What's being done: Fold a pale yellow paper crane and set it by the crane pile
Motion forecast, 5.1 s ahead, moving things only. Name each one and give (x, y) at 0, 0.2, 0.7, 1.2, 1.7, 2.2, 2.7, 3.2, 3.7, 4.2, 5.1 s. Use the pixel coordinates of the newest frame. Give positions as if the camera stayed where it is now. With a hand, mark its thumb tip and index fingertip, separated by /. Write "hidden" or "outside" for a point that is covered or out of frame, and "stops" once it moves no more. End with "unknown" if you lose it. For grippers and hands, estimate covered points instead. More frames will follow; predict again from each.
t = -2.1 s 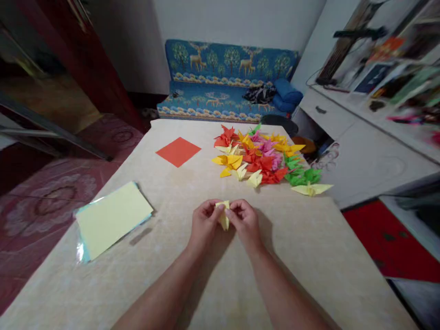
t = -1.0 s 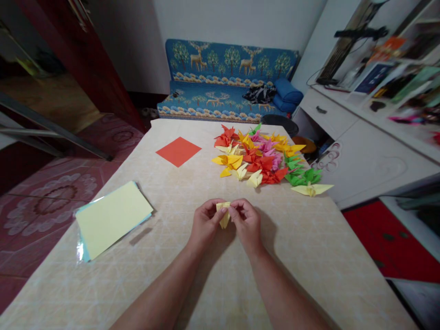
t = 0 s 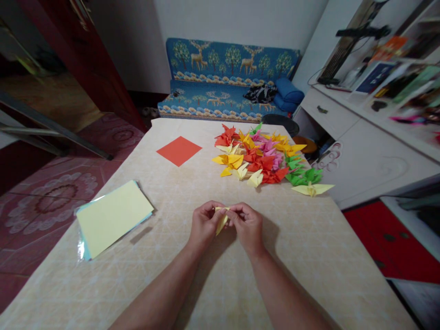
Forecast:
pale yellow paper crane: (221, 220) (223, 221) (224, 218) (228, 213) (222, 209) (229, 200) (229, 199) (228, 198) (229, 198) (227, 198) (228, 205)
left hand: (228, 209)/(226, 211) (228, 210)/(227, 213) (225, 207)/(228, 209) (229, 208)/(233, 211) (220, 203)/(217, 197) (230, 209)/(227, 207) (228, 208)/(227, 209) (227, 207)/(222, 203) (227, 208)/(223, 203) (225, 207)/(220, 204) (224, 208)/(223, 208)
right hand: (228, 211)/(229, 213) (231, 211)/(232, 215) (231, 208)/(233, 210) (235, 204)/(238, 210) (224, 218)/(225, 223) (231, 207)/(232, 217) (231, 205)/(231, 208) (233, 206)/(238, 200) (236, 207)/(236, 197) (234, 207)/(234, 205) (231, 208)/(232, 210)

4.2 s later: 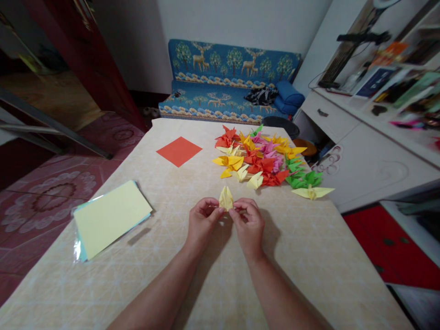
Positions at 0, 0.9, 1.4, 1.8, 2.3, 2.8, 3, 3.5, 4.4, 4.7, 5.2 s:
pale yellow paper crane: (226, 200) (227, 207) (231, 202) (231, 201) (233, 201) (233, 201) (232, 203) (235, 201) (233, 205) (230, 207) (224, 206)
left hand: (225, 209)/(219, 205) (224, 210)/(223, 210) (227, 210)/(224, 207) (227, 211)/(227, 203) (227, 212)/(228, 206) (228, 212)/(231, 207) (227, 211)/(230, 208) (231, 218)/(240, 208) (229, 212)/(230, 212) (226, 210)/(223, 206) (224, 207)/(221, 208)

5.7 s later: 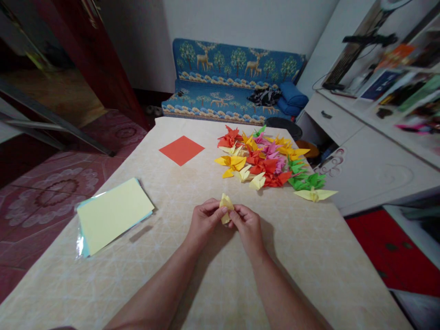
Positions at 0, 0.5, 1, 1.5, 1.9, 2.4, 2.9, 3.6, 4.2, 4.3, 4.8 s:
pale yellow paper crane: (226, 207) (222, 212) (219, 218) (222, 214) (218, 215) (219, 213) (223, 201) (231, 205) stops
left hand: (229, 209)/(231, 210) (229, 209)/(229, 210) (227, 209)/(218, 214) (221, 204)/(219, 213) (212, 198)/(212, 216) (211, 197)/(217, 215) (225, 206)/(227, 212) (234, 217)/(234, 209) stops
right hand: (231, 211)/(227, 212) (232, 210)/(230, 210) (227, 213)/(224, 220) (225, 213)/(224, 215) (222, 216)/(222, 219) (228, 212)/(225, 218) (229, 210)/(228, 210) (231, 212)/(232, 208) (234, 212)/(238, 210) (235, 211)/(237, 211) (235, 213)/(233, 212)

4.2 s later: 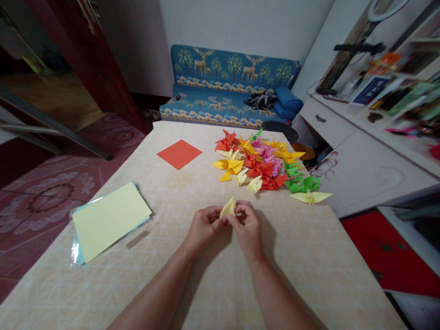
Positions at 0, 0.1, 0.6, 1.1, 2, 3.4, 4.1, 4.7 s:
pale yellow paper crane: (228, 209) (228, 209) (228, 210) (224, 212) (226, 214) (227, 212) (228, 215) (234, 218)
left hand: (230, 219)/(232, 214) (230, 219)/(232, 213) (231, 219)/(232, 214) (227, 213)/(230, 210) (225, 216)/(230, 211) (225, 213)/(225, 210) (222, 210)/(222, 208) (229, 221)/(229, 212)
right hand: (232, 216)/(235, 214) (232, 215)/(235, 215) (233, 217)/(231, 216) (232, 217)/(223, 216) (232, 219)/(229, 220) (228, 216)/(230, 214) (240, 213)/(231, 216) (233, 215)/(238, 206)

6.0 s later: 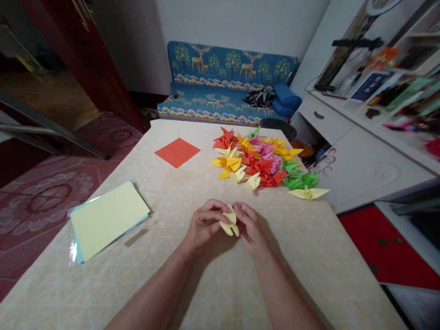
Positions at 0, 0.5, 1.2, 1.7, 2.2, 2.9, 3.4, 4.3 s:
pale yellow paper crane: (230, 222) (231, 223) (229, 228) (225, 211) (226, 206) (229, 214) (228, 207) (225, 207)
left hand: (229, 222)/(231, 224) (230, 223)/(232, 226) (229, 225)/(228, 229) (223, 212)/(223, 205) (219, 207)/(219, 209) (228, 213)/(228, 224) (219, 204)/(229, 213) (223, 207)/(229, 212)
right hand: (234, 208)/(232, 209) (232, 213)/(231, 217) (229, 214)/(225, 220) (231, 213)/(228, 209) (223, 214)/(223, 209) (223, 222)/(229, 202) (232, 210)/(233, 214) (231, 209)/(227, 208)

